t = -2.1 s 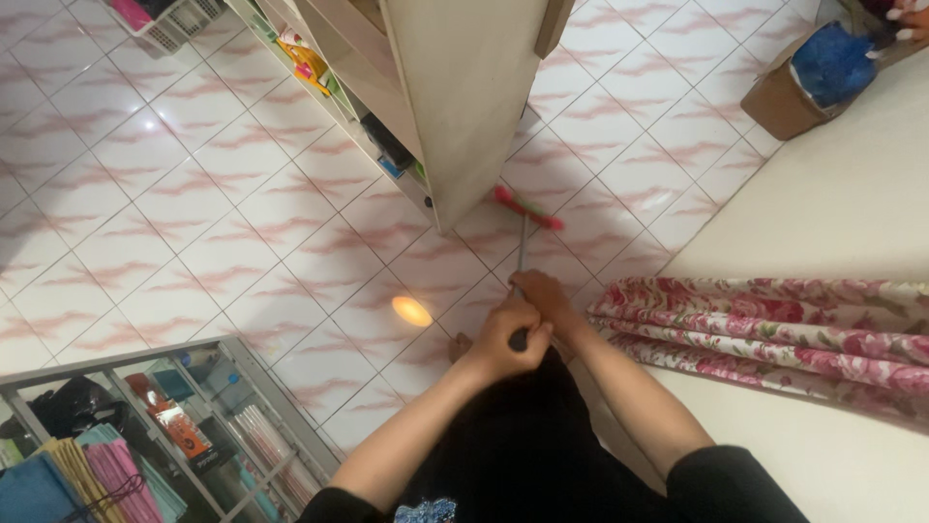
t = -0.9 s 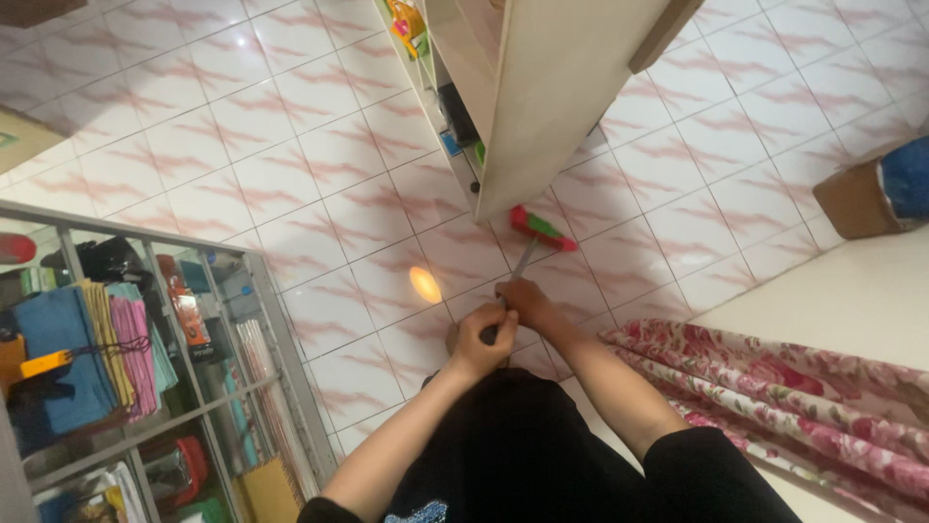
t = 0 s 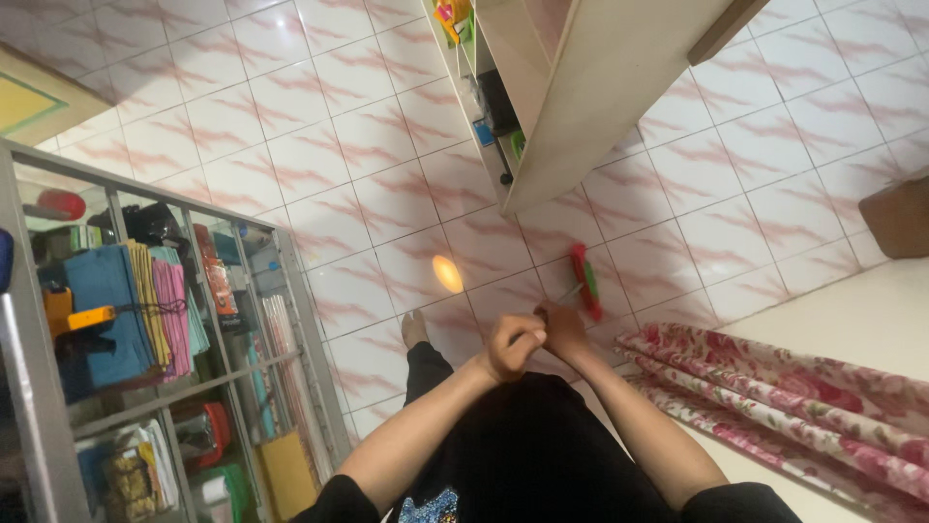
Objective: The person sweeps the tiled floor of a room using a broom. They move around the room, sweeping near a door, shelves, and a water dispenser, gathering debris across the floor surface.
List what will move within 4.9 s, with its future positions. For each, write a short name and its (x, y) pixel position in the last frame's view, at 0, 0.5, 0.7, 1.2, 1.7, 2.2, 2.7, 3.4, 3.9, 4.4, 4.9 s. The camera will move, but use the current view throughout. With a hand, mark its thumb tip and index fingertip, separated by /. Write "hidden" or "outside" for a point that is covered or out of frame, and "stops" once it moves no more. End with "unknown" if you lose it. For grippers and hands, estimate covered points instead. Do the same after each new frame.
broom with red bristles, green head and grey handle: (584, 283) (425, 230) (414, 218) (458, 233) (372, 225) (537, 307) (382, 271) (569, 364) (408, 293) (487, 356) (310, 233)
left hand: (541, 332)/(527, 342) (390, 267)/(376, 276) (353, 286)/(337, 287) (385, 294)/(377, 293) (331, 318)/(312, 309) (472, 354)/(456, 351) (446, 377)/(429, 378) (512, 396)/(494, 394) (455, 378)/(432, 373) (437, 346)/(418, 360) (293, 254)/(278, 267)
right hand: (532, 326)/(538, 315) (396, 271)/(404, 266) (386, 277)/(392, 256) (415, 286)/(426, 271) (371, 275)/(375, 269) (486, 332)/(495, 326) (405, 314)/(410, 303) (510, 365)/(520, 359) (446, 330)/(447, 321) (454, 344)/(465, 344) (350, 267)/(352, 269)

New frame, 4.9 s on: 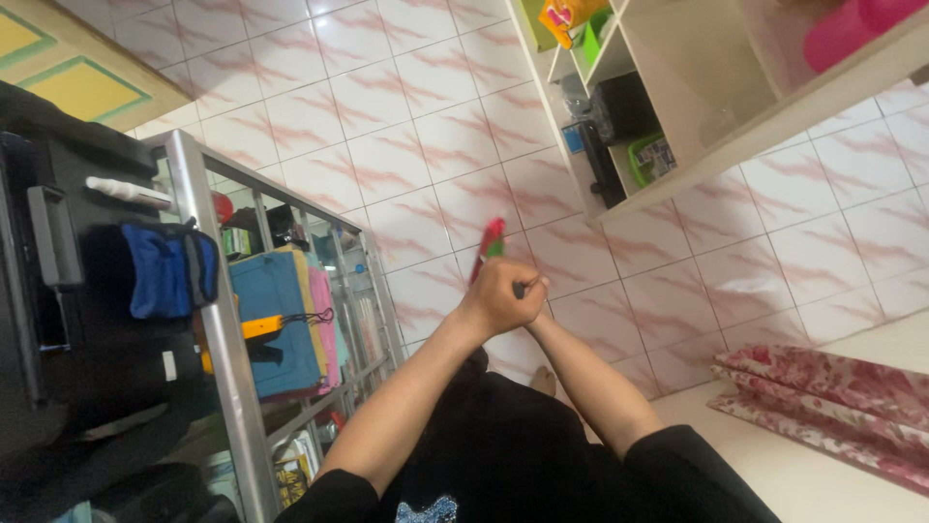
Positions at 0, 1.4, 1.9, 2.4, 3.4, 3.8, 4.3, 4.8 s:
broom with red bristles, green head and grey handle: (491, 248) (490, 239) (541, 317) (449, 293) (358, 213) (437, 275) (389, 218) (473, 213)
left hand: (544, 278)/(524, 292) (505, 278)/(473, 293) (540, 357)/(522, 365) (546, 389)/(524, 392) (424, 280)/(416, 287) (363, 217)/(360, 243) (412, 244)/(399, 247) (444, 190)/(439, 211)
right hand: (495, 281)/(494, 282) (473, 278)/(473, 280) (505, 332)/(505, 328) (484, 321)/(477, 318) (402, 251)/(402, 246) (418, 256)/(430, 263) (400, 245)/(403, 247) (465, 228)/(474, 216)

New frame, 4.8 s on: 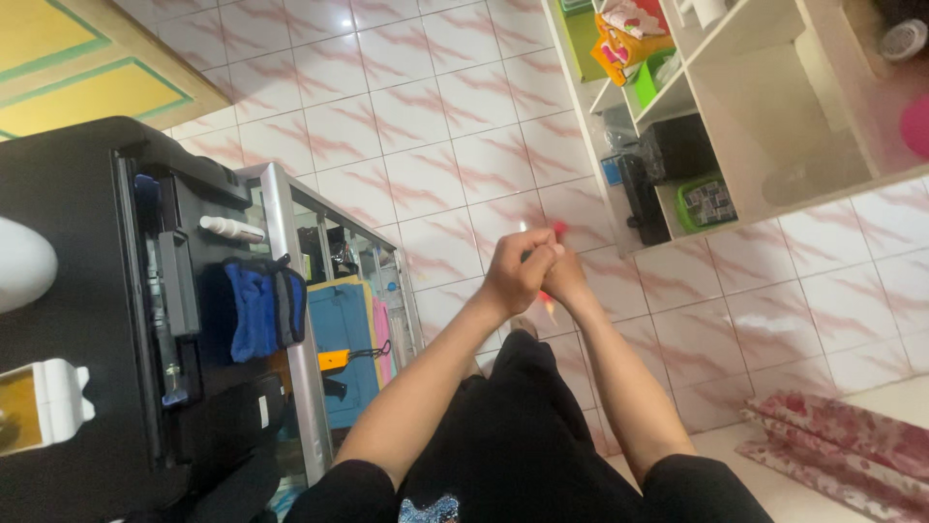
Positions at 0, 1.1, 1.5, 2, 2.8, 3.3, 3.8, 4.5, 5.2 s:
broom with red bristles, green head and grey handle: (553, 261) (574, 157) (506, 163) (494, 158) (553, 262) (854, 372) outside outside outside
left hand: (553, 251)/(543, 271) (523, 142)/(529, 161) (525, 167)/(528, 184) (560, 132)/(543, 156) (663, 280)/(642, 289) outside outside outside outside
right hand: (528, 268)/(537, 256) (530, 196)/(536, 197) (487, 216)/(492, 214) (494, 193)/(494, 192) (580, 287)/(582, 275) (840, 366)/(821, 370) outside outside outside

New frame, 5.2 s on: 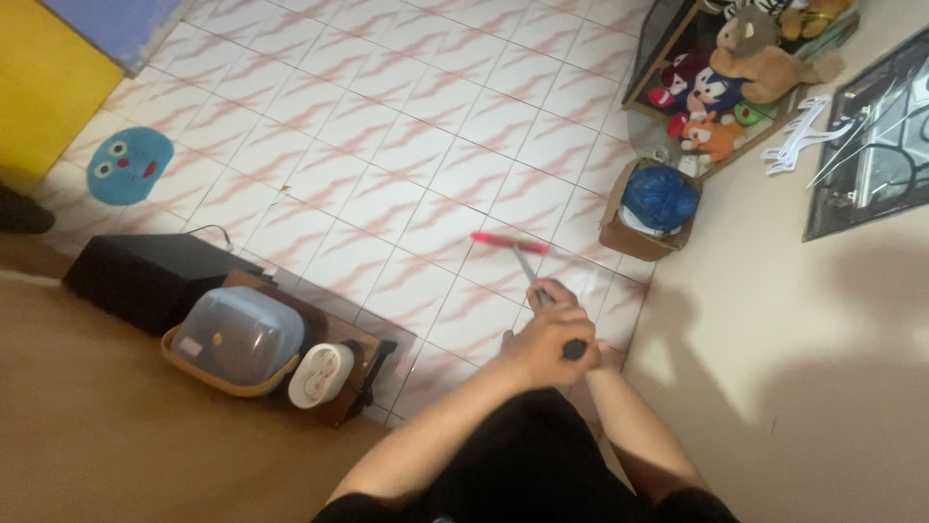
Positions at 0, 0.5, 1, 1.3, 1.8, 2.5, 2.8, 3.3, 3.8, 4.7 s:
broom with red bristles, green head and grey handle: (514, 248) (580, 166) (566, 256) (630, 262) (566, 312) (599, 265) (522, 333) (481, 339) (452, 332) (515, 343)
left hand: (599, 348)/(581, 348) (599, 256)/(583, 262) (593, 349)/(569, 348) (647, 368)/(623, 378) (603, 389)/(593, 407) (622, 355)/(610, 368) (561, 408)/(560, 424) (561, 420)/(551, 444) (543, 377)/(556, 394) (566, 425)/(590, 425)
right hand: (528, 303)/(531, 291) (567, 243)/(565, 233) (548, 327)/(543, 314) (607, 343)/(607, 325) (550, 378)/(547, 362) (585, 333)/(584, 321) (525, 389)/(526, 385) (511, 381)/(506, 379) (518, 368)/(506, 364) (548, 394)/(541, 379)

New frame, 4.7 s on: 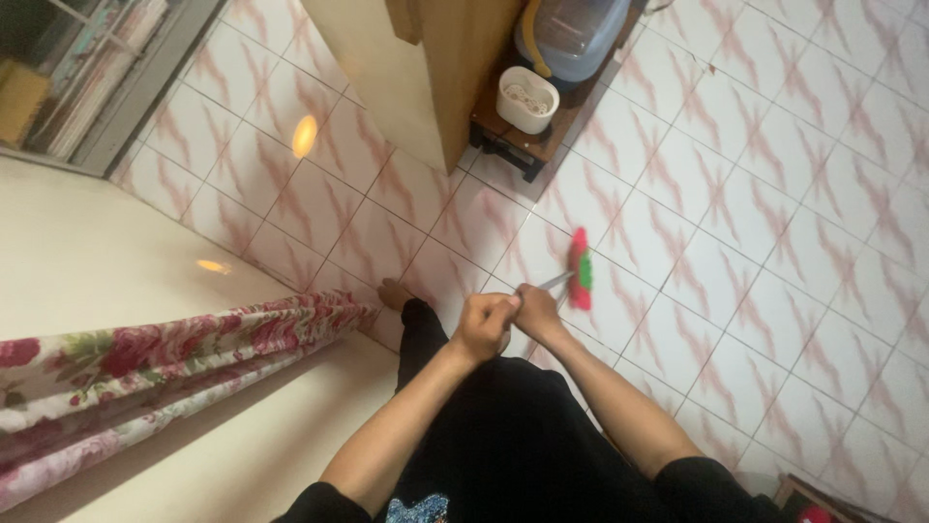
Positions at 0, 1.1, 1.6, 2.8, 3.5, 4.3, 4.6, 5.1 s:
broom with red bristles, green head and grey handle: (578, 270) (473, 166) (446, 151) (525, 287) (463, 260) (333, 149) (252, 98) (332, 155)
left hand: (514, 300)/(508, 326) (420, 238)/(430, 264) (397, 223)/(408, 251) (454, 267)/(470, 280) (445, 238)/(452, 258) (264, 121)/(276, 136) (188, 68)/(200, 103) (209, 90)/(226, 113)
right hand: (505, 304)/(517, 301) (444, 238)/(448, 228) (444, 233)/(440, 223) (486, 272)/(491, 273) (439, 259)/(438, 256) (330, 179)/(333, 184) (289, 145)/(294, 151) (314, 174)/(324, 176)

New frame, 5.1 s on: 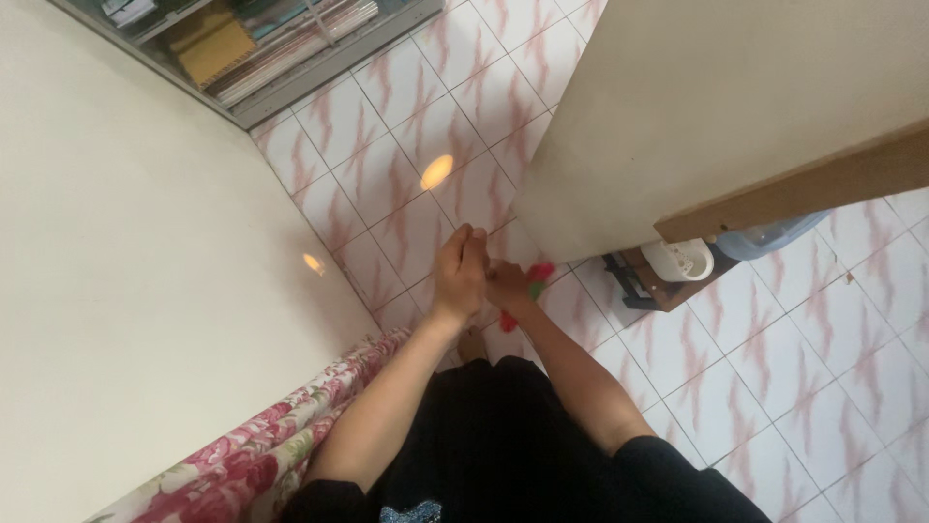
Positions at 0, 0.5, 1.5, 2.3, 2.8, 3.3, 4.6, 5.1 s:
broom with red bristles, green head and grey handle: (528, 293) (490, 217) (597, 348) (634, 434) outside (644, 441) (569, 406) outside
left hand: (481, 233)/(482, 256) (456, 215)/(454, 248) (614, 379)/(592, 394) outside outside outside outside outside
right hand: (480, 273)/(484, 273) (453, 247)/(463, 247) (539, 354)/(540, 350) (566, 438)/(570, 430) (653, 471)/(661, 474) (574, 420)/(571, 423) (577, 415)/(558, 401) (598, 503)/(603, 507)

